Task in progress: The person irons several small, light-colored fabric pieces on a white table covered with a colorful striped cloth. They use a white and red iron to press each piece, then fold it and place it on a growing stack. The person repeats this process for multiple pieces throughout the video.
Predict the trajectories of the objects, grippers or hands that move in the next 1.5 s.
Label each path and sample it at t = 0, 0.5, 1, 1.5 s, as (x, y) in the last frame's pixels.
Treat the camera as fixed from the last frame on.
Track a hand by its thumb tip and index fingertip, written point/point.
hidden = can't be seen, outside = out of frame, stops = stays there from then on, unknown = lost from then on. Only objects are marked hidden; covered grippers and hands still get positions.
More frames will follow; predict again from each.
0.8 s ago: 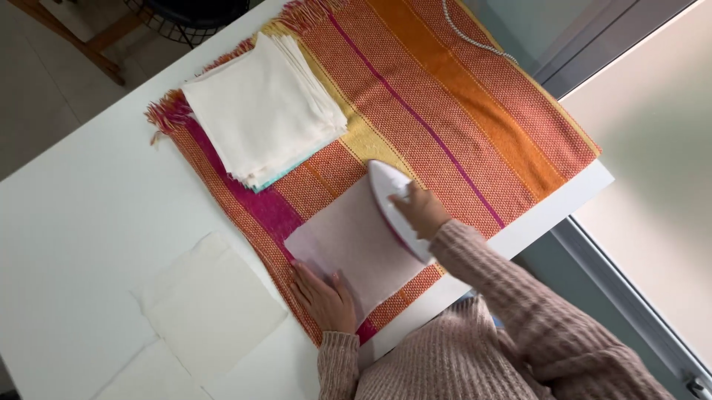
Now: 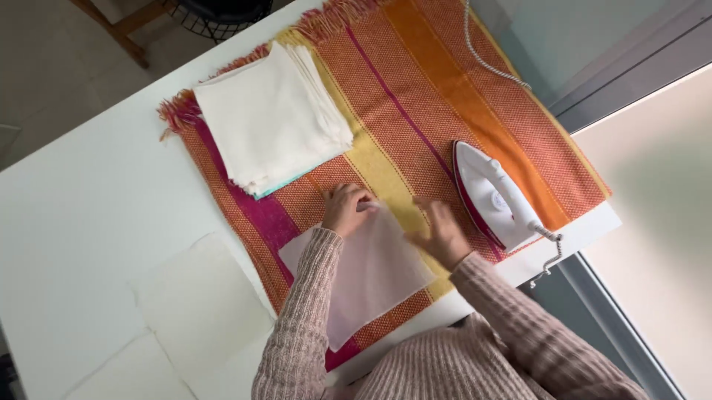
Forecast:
pale pinkish-white fabric square: (362, 272) (322, 263) (326, 239) (370, 270)
left hand: (376, 213)/(372, 200) (263, 224)/(258, 212) (298, 309)/(292, 303) (344, 340)/(350, 339)
right hand: (411, 235)/(422, 199) (364, 220)/(364, 214) (410, 254)/(406, 253) (441, 306)/(441, 305)

